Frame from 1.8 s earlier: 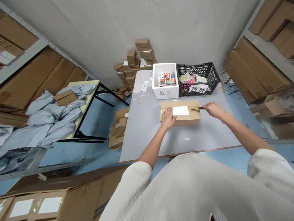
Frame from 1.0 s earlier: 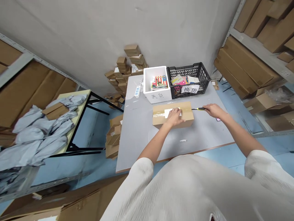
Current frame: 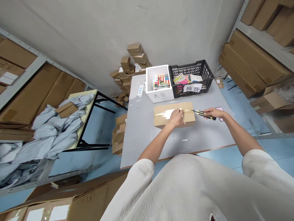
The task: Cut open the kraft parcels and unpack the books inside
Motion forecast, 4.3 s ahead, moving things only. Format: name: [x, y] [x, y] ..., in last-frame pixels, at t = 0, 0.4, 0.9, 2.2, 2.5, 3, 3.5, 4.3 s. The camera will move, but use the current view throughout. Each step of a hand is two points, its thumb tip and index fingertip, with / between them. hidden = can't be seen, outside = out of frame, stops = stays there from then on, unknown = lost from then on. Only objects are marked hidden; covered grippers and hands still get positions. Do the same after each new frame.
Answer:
black and yellow utility knife: [204, 115] [208, 113] [203, 113] [203, 109] [194, 105] [180, 105] [181, 111] [176, 103]
left hand: [184, 123]/[183, 113] [186, 119]/[184, 108] [185, 112]/[183, 102] [185, 110]/[183, 104] [181, 116]/[178, 109] [173, 122]/[173, 115] [161, 119]/[163, 115] [182, 121]/[174, 113]
right hand: [202, 116]/[200, 117] [207, 113]/[207, 113] [204, 115]/[200, 111] [205, 112]/[202, 106] [194, 108]/[193, 104] [181, 108]/[180, 105] [182, 114]/[182, 112] [177, 106]/[177, 103]

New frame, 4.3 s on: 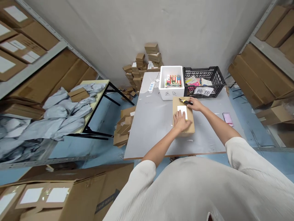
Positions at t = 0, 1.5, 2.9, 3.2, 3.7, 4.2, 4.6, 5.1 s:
taped kraft cardboard box: [183, 115] [174, 116] [173, 116] [173, 115] [173, 115] [174, 116] [174, 117] [177, 121]
black and yellow utility knife: [187, 103] [200, 114] [202, 116] [202, 116] [201, 115] [201, 114] [196, 118] [201, 119]
left hand: [191, 120]/[184, 112] [182, 125]/[185, 114] [184, 116]/[184, 104] [183, 113]/[185, 105] [184, 112]/[185, 106] [176, 113]/[176, 107] [163, 126]/[158, 112] [164, 125]/[161, 113]
right hand: [187, 106]/[187, 103] [201, 115]/[202, 116] [203, 118]/[200, 115] [202, 119]/[198, 114] [202, 117]/[199, 112] [198, 117]/[199, 113] [193, 120]/[194, 117] [198, 118]/[200, 116]

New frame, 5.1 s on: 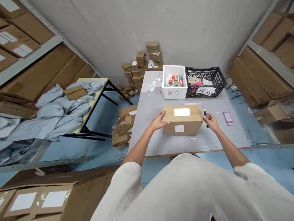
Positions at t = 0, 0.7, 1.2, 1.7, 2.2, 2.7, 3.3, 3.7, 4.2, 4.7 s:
taped kraft cardboard box: [182, 118] [184, 122] [183, 118] [184, 122] [185, 123] [184, 114] [183, 112] stops
black and yellow utility knife: [205, 117] [203, 113] [202, 119] [205, 122] [206, 113] [202, 104] [175, 108] stops
left hand: [169, 122]/[165, 111] [168, 110]/[168, 111] [171, 125]/[167, 118] [174, 133]/[168, 120] [170, 117]/[163, 114] [169, 116]/[165, 108] [170, 111]/[167, 105] stops
right hand: [203, 115]/[204, 115] [200, 113]/[202, 113] [199, 120]/[201, 119] [202, 120]/[203, 120] [204, 111]/[205, 111] [201, 104]/[199, 104] [178, 109]/[177, 108] [175, 108]/[176, 107] stops

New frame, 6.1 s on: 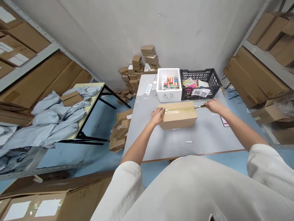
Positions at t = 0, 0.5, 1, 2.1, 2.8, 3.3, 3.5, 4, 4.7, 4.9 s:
black and yellow utility knife: [203, 106] [204, 108] [200, 108] [205, 115] [204, 112] [203, 111] [203, 112] [202, 107] [182, 104] [184, 107]
left hand: [162, 116]/[167, 110] [188, 120]/[187, 111] [187, 121]/[187, 112] [187, 121]/[187, 111] [187, 110]/[186, 102] [187, 109]/[186, 103] [187, 109]/[186, 103] [187, 111]/[185, 105] [175, 121]/[176, 115] [170, 119]/[170, 114]
right hand: [206, 107]/[205, 107] [207, 109]/[206, 109] [203, 107]/[201, 108] [199, 114]/[202, 117] [204, 113]/[201, 111] [203, 113]/[200, 110] [203, 113]/[200, 110] [202, 110]/[201, 106] [182, 107]/[183, 106] [184, 109]/[185, 108]

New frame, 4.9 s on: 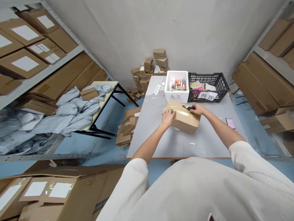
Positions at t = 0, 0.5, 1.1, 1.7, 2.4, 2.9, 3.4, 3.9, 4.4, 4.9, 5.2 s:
taped kraft cardboard box: [182, 117] [183, 117] [183, 116] [183, 118] [177, 116] stops
black and yellow utility knife: [190, 108] [190, 116] [186, 104] [191, 104] [195, 113] [200, 113] [199, 112] [199, 113] [201, 115] [208, 118] [205, 114]
left hand: [176, 119]/[176, 114] [174, 113]/[175, 112] [194, 123]/[185, 111] [191, 124]/[185, 112] [174, 125]/[184, 114] [184, 125]/[185, 116] [184, 125]/[185, 116] [183, 125]/[184, 116] [183, 125]/[184, 116] [184, 125]/[185, 115] [183, 114]/[183, 108]
right hand: [190, 110]/[191, 110] [191, 118]/[192, 118] [187, 106]/[188, 105] [191, 106]/[193, 106] [196, 116]/[197, 115] [200, 113]/[203, 116] [200, 114]/[201, 115] [201, 112]/[199, 113] [201, 117]/[203, 118] [203, 118]/[207, 119] [203, 113]/[203, 115]

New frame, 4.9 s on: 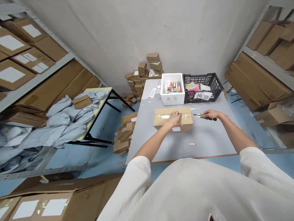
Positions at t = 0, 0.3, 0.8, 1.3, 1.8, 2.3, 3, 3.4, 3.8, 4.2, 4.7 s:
black and yellow utility knife: [205, 117] [202, 114] [197, 116] [198, 116] [198, 117] [203, 112] [203, 117] [207, 123] [208, 128] [208, 128] [208, 125]
left hand: [182, 126]/[182, 116] [180, 115]/[180, 109] [181, 116]/[182, 110] [181, 114]/[181, 109] [181, 114]/[181, 110] [180, 113]/[181, 109] [176, 124]/[174, 114] [178, 123]/[177, 115] [177, 123]/[176, 116] [177, 123]/[176, 116] [165, 121]/[164, 115]
right hand: [200, 117]/[204, 119] [199, 112]/[200, 115] [198, 119]/[195, 116] [199, 118]/[195, 115] [199, 119]/[195, 116] [203, 115]/[200, 111] [203, 120]/[202, 116] [206, 127]/[208, 125] [207, 132]/[209, 130] [206, 131]/[208, 130] [190, 116]/[189, 113]

